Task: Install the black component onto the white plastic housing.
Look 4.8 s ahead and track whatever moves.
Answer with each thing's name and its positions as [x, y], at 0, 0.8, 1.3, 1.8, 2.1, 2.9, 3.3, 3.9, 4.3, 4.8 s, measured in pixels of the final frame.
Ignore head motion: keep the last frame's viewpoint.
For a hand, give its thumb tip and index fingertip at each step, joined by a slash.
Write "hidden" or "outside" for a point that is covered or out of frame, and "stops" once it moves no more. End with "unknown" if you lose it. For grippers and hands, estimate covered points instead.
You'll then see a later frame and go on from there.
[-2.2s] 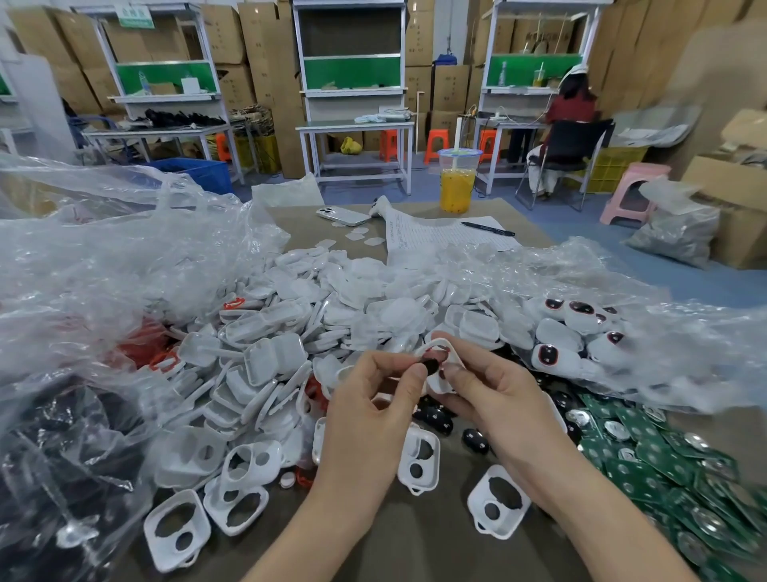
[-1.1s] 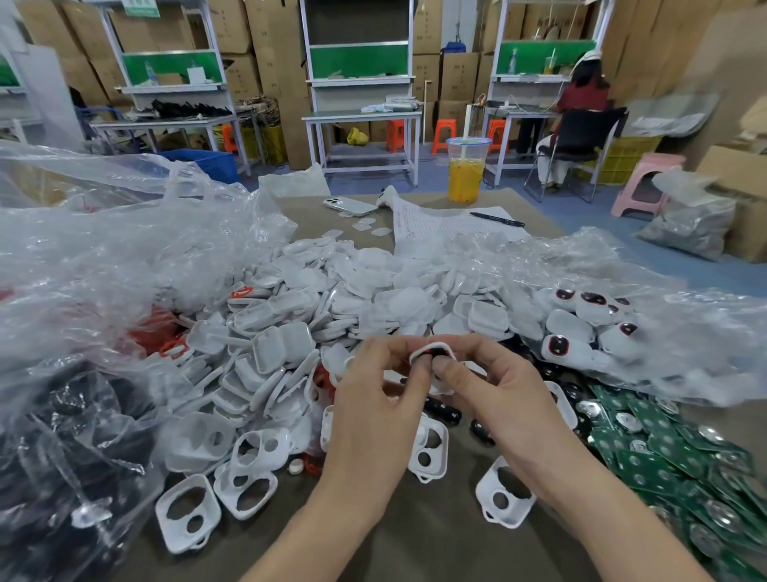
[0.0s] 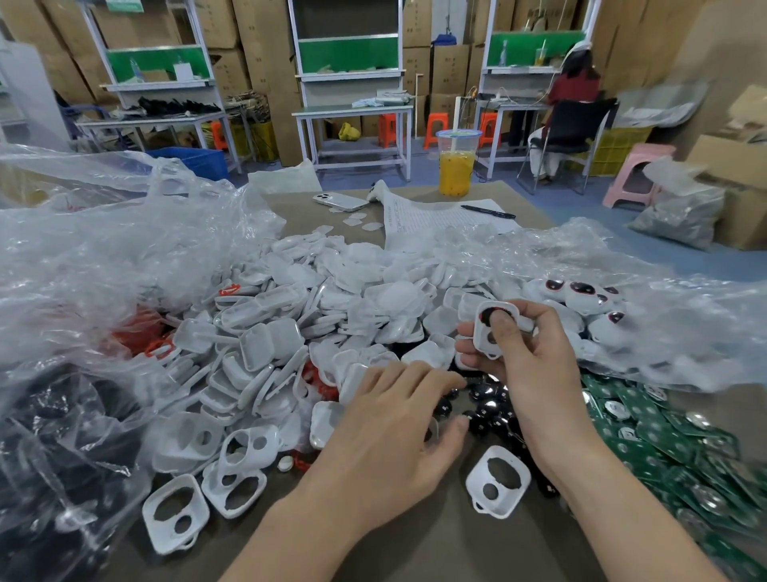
white plastic housing: [494, 329] [491, 336] [490, 337] [445, 366] [446, 366] [449, 360] [460, 353] [450, 360] [452, 361] [468, 346]
black oval component: [489, 317] [484, 324] [485, 323] [441, 353] [441, 353] hidden hidden hidden hidden hidden
small white round button: [285, 463] [285, 463] hidden hidden hidden hidden [425, 358] [411, 350] [411, 354] [419, 361]
left hand: [467, 417]/[462, 387] [455, 389]/[464, 385] [401, 370]/[413, 362] [292, 445]/[305, 465] [284, 471]/[279, 458] [331, 395]/[339, 403] [423, 363]/[445, 341] [407, 354]/[414, 338] [407, 354]/[416, 349] [416, 358]/[420, 354]
right hand: [498, 307]/[498, 305] [489, 315]/[485, 308] [481, 318]/[485, 312] [440, 350]/[436, 339] [440, 350]/[421, 331] [438, 344]/[433, 336] [452, 337]/[451, 331] [444, 343]/[439, 336] [444, 341]/[442, 334] [475, 328]/[478, 321]

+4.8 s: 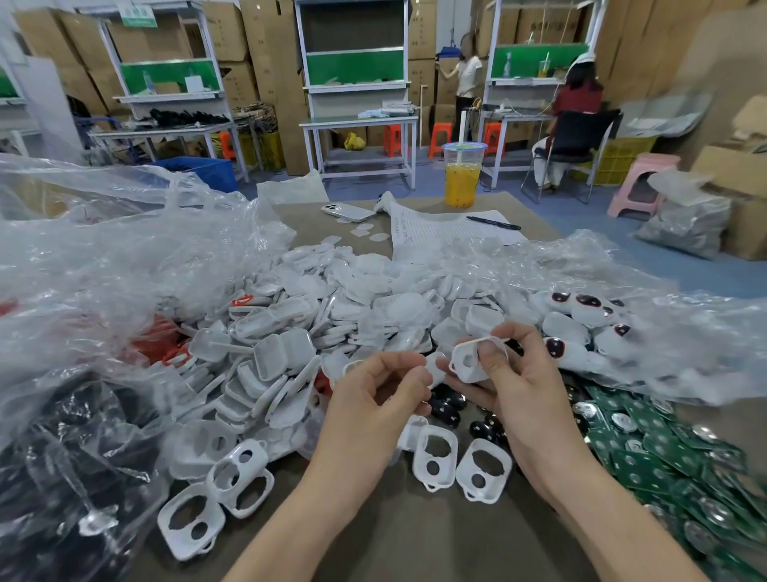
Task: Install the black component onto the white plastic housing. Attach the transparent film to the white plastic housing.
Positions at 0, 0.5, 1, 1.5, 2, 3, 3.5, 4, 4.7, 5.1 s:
white plastic housing: [477, 359] [462, 364] [450, 372] [445, 375] [439, 374] [429, 372] [426, 401] [423, 529] [414, 519] [414, 519]
black oval component: hidden hidden hidden hidden hidden [441, 365] hidden hidden [427, 519] [427, 519]
left hand: [426, 370]/[430, 367] [426, 367]/[431, 357] [439, 374]/[441, 371] [434, 371]/[428, 369] [432, 372]/[431, 345] [418, 371]/[436, 358] [421, 401]/[427, 384] [424, 519]/[423, 505] [374, 463]/[382, 474] [361, 454]/[369, 443]
right hand: [483, 341]/[486, 334] [466, 351]/[452, 346] [451, 357]/[436, 357] [449, 357]/[436, 359] [443, 362]/[431, 366] [434, 366]/[423, 359] [428, 390]/[418, 376] [422, 498]/[431, 502] [443, 469]/[433, 481] [463, 418]/[451, 426]

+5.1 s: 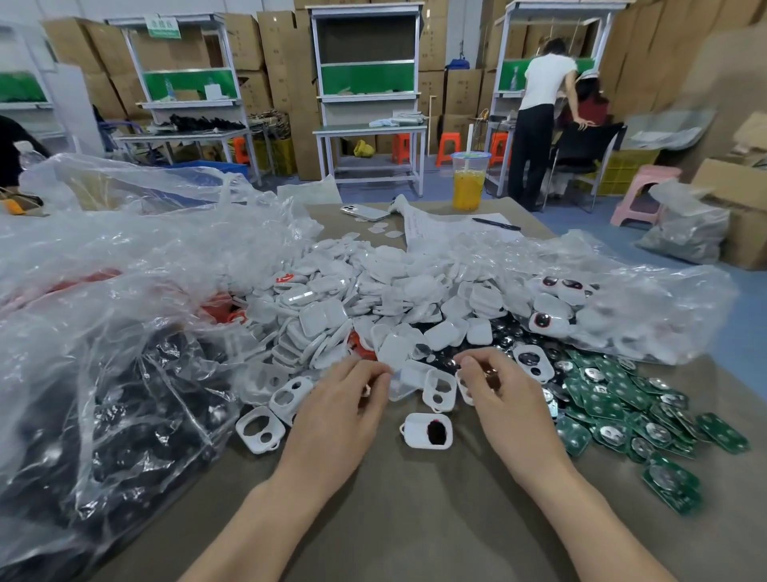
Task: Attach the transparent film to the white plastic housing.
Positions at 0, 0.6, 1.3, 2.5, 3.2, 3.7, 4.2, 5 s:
transparent film: hidden hidden [383, 344] [394, 355] [384, 349] [383, 342] [384, 345] [424, 408]
left hand: [388, 379]/[392, 377] [387, 388]/[379, 376] [369, 336]/[376, 356] [388, 347]/[389, 358] [378, 343]/[377, 354] [360, 347]/[368, 320] [370, 350]/[380, 321] [405, 398]/[424, 401]
right hand: [464, 359]/[455, 366] [433, 322]/[418, 315] [392, 332]/[385, 337] [390, 333]/[386, 345] [392, 343]/[390, 308] [398, 340]/[395, 310] [399, 335]/[395, 354] [445, 395]/[442, 391]

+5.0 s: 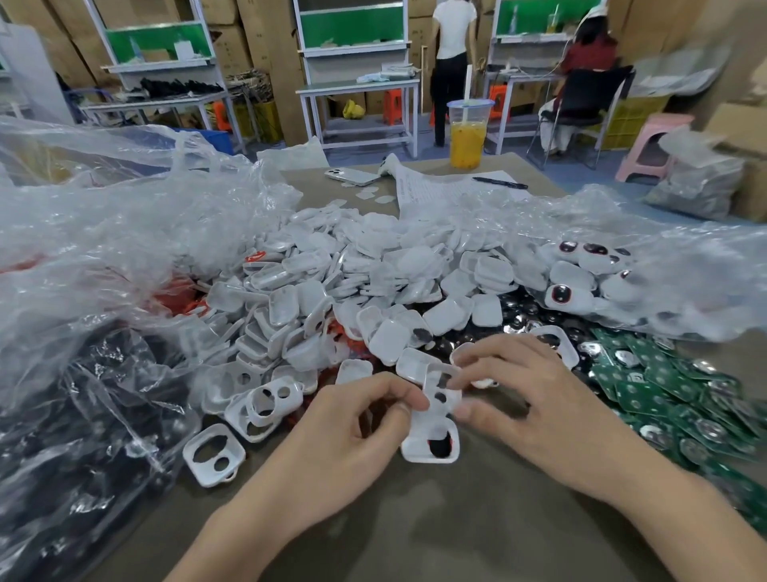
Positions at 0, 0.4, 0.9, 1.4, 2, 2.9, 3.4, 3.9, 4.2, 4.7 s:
transparent film: [427, 419] [432, 439] stops
left hand: [402, 407]/[427, 409] [410, 420]/[437, 423] [419, 423]/[446, 427] [422, 432]/[444, 439] [421, 419]/[413, 441] [413, 400]/[410, 430] [428, 414]/[417, 443] [432, 414]/[413, 444] [432, 411]/[415, 441] [432, 412]/[420, 441]
right hand: [453, 403]/[449, 392] [450, 476]/[441, 416] [447, 469]/[441, 422] [445, 467]/[445, 442] [445, 466]/[450, 448] [447, 466]/[439, 443] stops

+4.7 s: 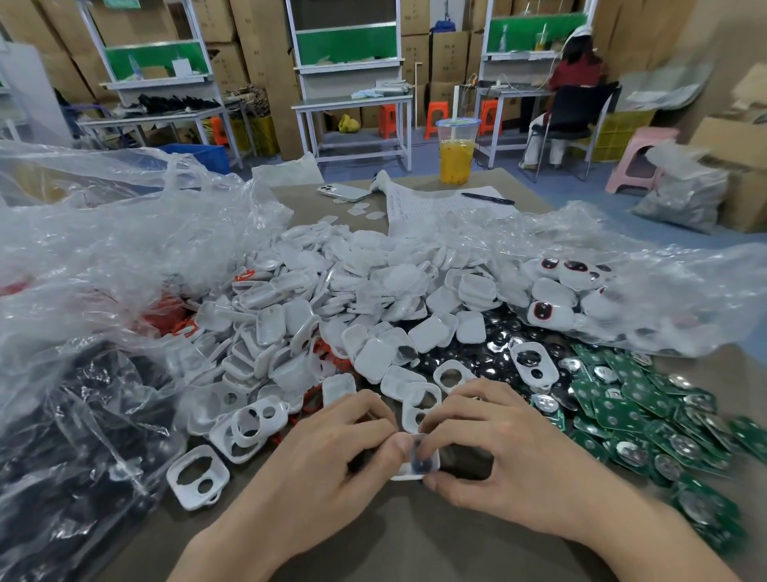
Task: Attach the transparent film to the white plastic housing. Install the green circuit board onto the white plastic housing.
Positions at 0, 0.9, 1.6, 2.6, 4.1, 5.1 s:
left hand: [410, 432]/[401, 459] [363, 385]/[372, 393] [364, 400]/[372, 385] [359, 398]/[370, 387] [380, 395]/[378, 398] [381, 380]/[378, 398]
right hand: [425, 482]/[421, 464] [478, 378]/[460, 367] [513, 373]/[498, 354] [519, 426]/[538, 404] [392, 397]/[391, 377] [404, 376]/[391, 353]

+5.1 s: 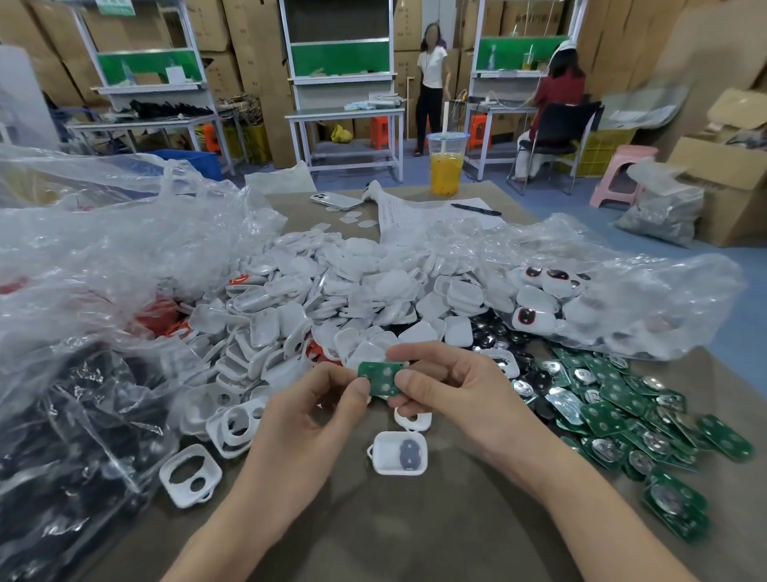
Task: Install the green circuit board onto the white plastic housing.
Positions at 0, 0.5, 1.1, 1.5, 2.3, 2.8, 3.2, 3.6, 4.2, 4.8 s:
green circuit board: [381, 379] [381, 387] [383, 396] [395, 433] [411, 451] [409, 452] [401, 455] stops
left hand: [372, 378]/[368, 396] [380, 407]/[379, 375] [382, 415]/[378, 384] [387, 450]/[398, 439] [403, 465]/[414, 457] [406, 467]/[416, 459] [377, 436]/[385, 442] [387, 450]/[394, 458] [374, 437]/[392, 445] [371, 443]/[380, 438]
right hand: [394, 375]/[381, 353] [388, 400]/[385, 343] [391, 399]/[382, 347] [438, 428]/[414, 393] [417, 480]/[398, 414] [418, 479]/[414, 441] [416, 479]/[410, 455] [418, 479]/[402, 460] [418, 484]/[407, 465] [419, 482]/[404, 454]

